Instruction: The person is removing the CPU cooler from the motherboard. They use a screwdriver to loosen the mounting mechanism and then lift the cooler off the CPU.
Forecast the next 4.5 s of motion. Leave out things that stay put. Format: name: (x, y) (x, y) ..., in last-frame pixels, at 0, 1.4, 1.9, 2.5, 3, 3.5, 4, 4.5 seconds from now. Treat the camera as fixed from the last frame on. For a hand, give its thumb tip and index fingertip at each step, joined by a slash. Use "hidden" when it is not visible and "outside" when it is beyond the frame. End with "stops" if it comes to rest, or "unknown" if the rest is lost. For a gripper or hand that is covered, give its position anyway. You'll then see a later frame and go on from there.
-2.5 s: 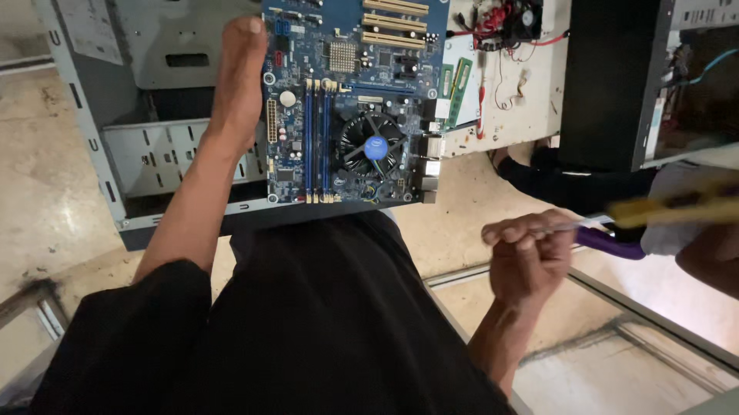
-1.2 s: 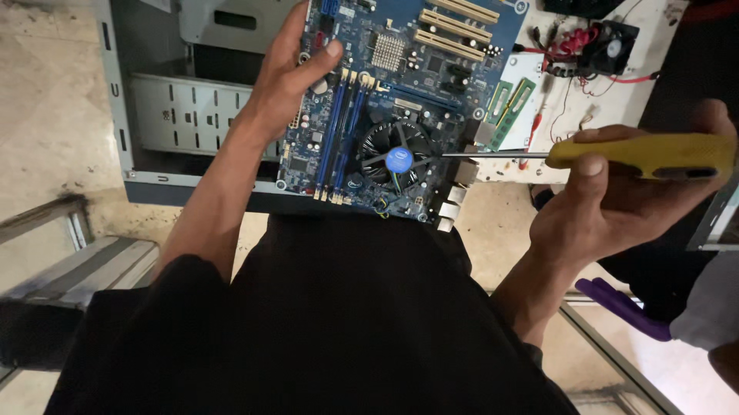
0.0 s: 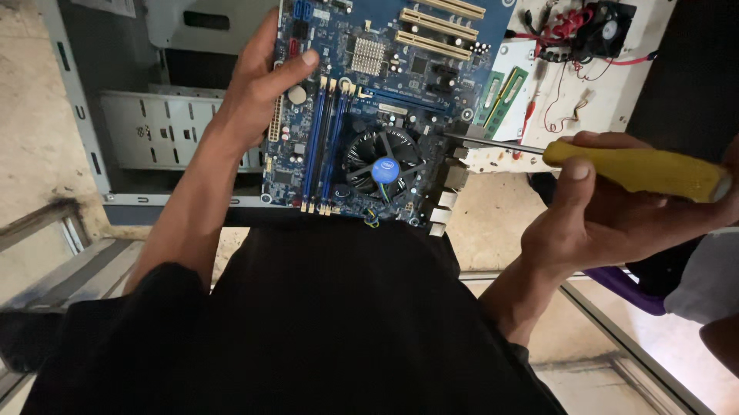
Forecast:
yellow-handled screwdriver: (595, 160) (448, 144) (450, 143) (450, 145) (453, 146) (452, 144) (449, 141) (449, 155)
left hand: (308, 60)/outside (342, 142)/(366, 116) (351, 137)/(369, 123) (360, 134)/(368, 122) (352, 132)/(370, 124) (359, 140)/(363, 125) (354, 136)/(364, 128) (349, 152)/(358, 124)
right hand: (590, 156)/(728, 165) (450, 166)/(436, 138) (430, 160)/(439, 139) (442, 163)/(435, 139) (444, 163)/(434, 143) (442, 162)/(435, 141) (444, 161)/(432, 135) (437, 168)/(435, 140)

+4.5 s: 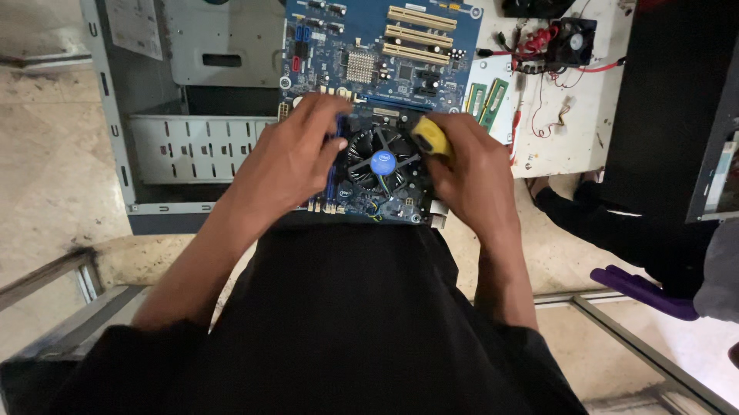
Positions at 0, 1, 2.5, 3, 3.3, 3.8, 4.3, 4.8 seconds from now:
yellow-handled screwdriver: (436, 141) (416, 205) (435, 165) (438, 164) (441, 166) (426, 196) (423, 197) (419, 203)
left hand: (347, 141)/(353, 115) (350, 192)/(339, 179) (349, 176)/(351, 166) (349, 175)/(348, 163) (350, 177)/(348, 165) (349, 191)/(337, 176) (348, 193)/(342, 179) (350, 195)/(343, 178)
right hand: (428, 155)/(422, 127) (400, 204)/(405, 191) (415, 169)/(428, 151) (415, 161)/(422, 155) (415, 162)/(420, 154) (399, 198)/(420, 186) (400, 199)/(418, 189) (398, 205)/(411, 189)

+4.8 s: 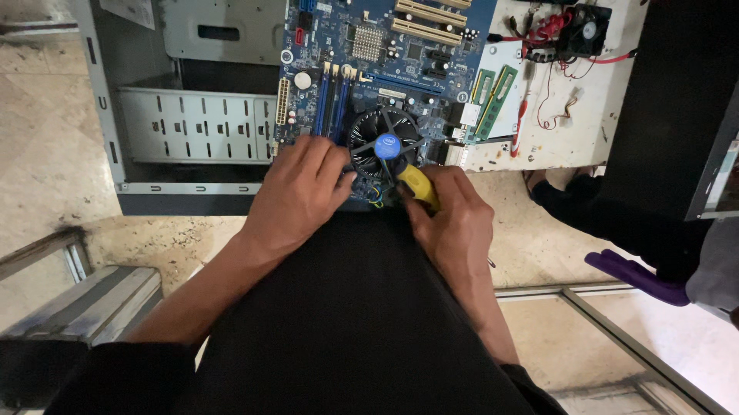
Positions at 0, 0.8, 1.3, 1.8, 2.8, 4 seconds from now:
yellow-handled screwdriver: (424, 190) (417, 192) (420, 195) (418, 189) (414, 188) (468, 124)
left hand: (352, 179)/(346, 161) (347, 178)/(345, 164) (356, 183)/(345, 166) (353, 182)/(339, 170) (351, 179)/(348, 166) (355, 111)/(364, 91)
right hand: (401, 192)/(416, 175) (402, 194)/(411, 178) (398, 194)/(413, 174) (403, 193)/(415, 177) (400, 190)/(416, 177) (439, 123)/(466, 136)

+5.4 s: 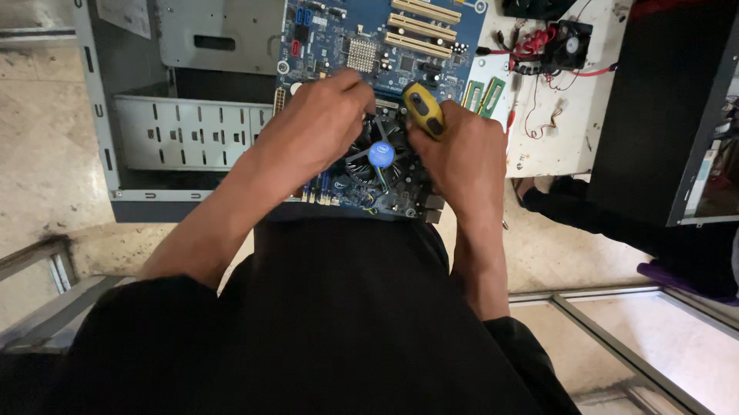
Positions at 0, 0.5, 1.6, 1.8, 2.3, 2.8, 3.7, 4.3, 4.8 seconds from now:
yellow-handled screwdriver: (428, 115) (424, 118) (437, 158) (436, 156) (436, 156) (436, 152) (435, 154) (433, 155) (426, 133)
left hand: (357, 114)/(368, 111) (347, 109)/(365, 108) (353, 159)/(351, 146) (356, 168)/(357, 151) (355, 163)/(355, 149) (331, 118)/(338, 98) (337, 124)/(351, 113) (327, 124)/(359, 108) (338, 115)/(351, 113)
right hand: (414, 122)/(443, 134) (416, 135)/(433, 136) (418, 162)/(423, 138) (417, 159)/(421, 145) (417, 160)/(424, 146) (419, 156)/(427, 142) (423, 161)/(426, 150) (413, 160)/(423, 148) (444, 151)/(414, 119)

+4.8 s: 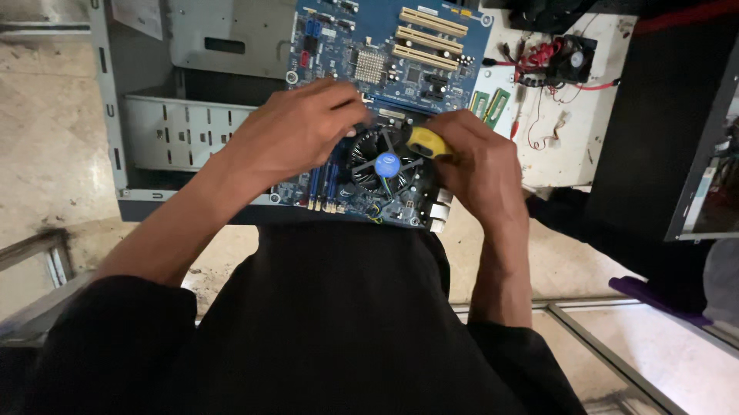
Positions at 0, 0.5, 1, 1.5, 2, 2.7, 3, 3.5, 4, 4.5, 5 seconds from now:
yellow-handled screwdriver: (432, 144) (435, 147) (437, 140) (449, 167) (440, 172) (465, 203) (456, 210) (449, 162) (474, 201) (460, 196) (442, 170)
round CPU cooler with black fan: (386, 161) (386, 161) (386, 161) (386, 161) (385, 163) (407, 184) (396, 179) (390, 161) (406, 183) (390, 177) (383, 160)
left hand: (346, 124)/(358, 122) (347, 127)/(359, 120) (352, 132)/(365, 118) (351, 162)/(352, 148) (362, 175)/(364, 160) (387, 208)/(384, 198) (374, 194)/(368, 192) (370, 173)/(366, 170) (384, 194)/(370, 194) (359, 196)/(361, 193) (351, 181)/(351, 179)
right hand: (449, 163)/(420, 131) (442, 158)/(419, 129) (437, 152)/(432, 134) (440, 173)/(432, 154) (418, 165)/(419, 160) (438, 186)/(444, 186) (431, 190)/(436, 188) (423, 156)/(431, 150) (441, 185)/(448, 183) (425, 179)/(434, 175) (414, 166)/(419, 153)

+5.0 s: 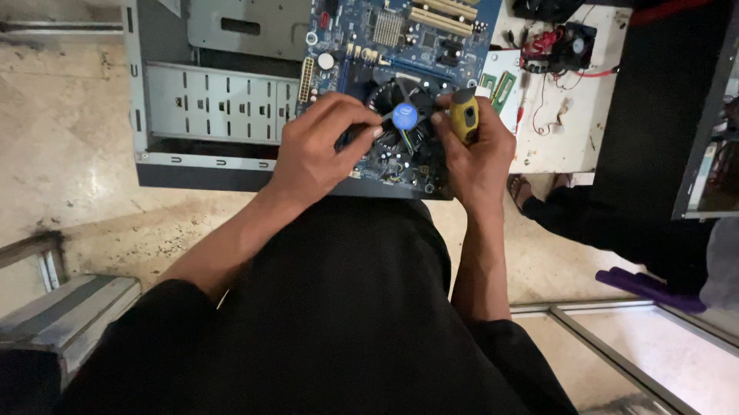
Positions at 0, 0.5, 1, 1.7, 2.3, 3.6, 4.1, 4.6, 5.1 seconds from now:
yellow-handled screwdriver: (465, 119) (423, 196) (391, 188) (395, 190) (400, 181) (413, 166) (449, 165) (430, 116) hidden
round CPU cooler with black fan: (404, 116) (395, 114) (395, 114) (402, 107) (403, 108) (397, 101) (406, 98) (381, 26) (357, 12)
left hand: (378, 124)/(380, 120) (350, 111)/(351, 100) (329, 75)/(336, 44) (375, 178)/(391, 93) (361, 150)/(389, 89) (390, 170)/(384, 50) (397, 145)/(430, 57) (325, 0)/(387, 5) outside
right hand: (437, 117)/(442, 102) (404, 187)/(408, 178) (388, 180)/(387, 175) (399, 179)/(405, 170) (403, 171)/(401, 168) (382, 157)/(397, 173) (428, 163)/(445, 162) (415, 135)/(441, 99) (388, 78)/(410, 38)

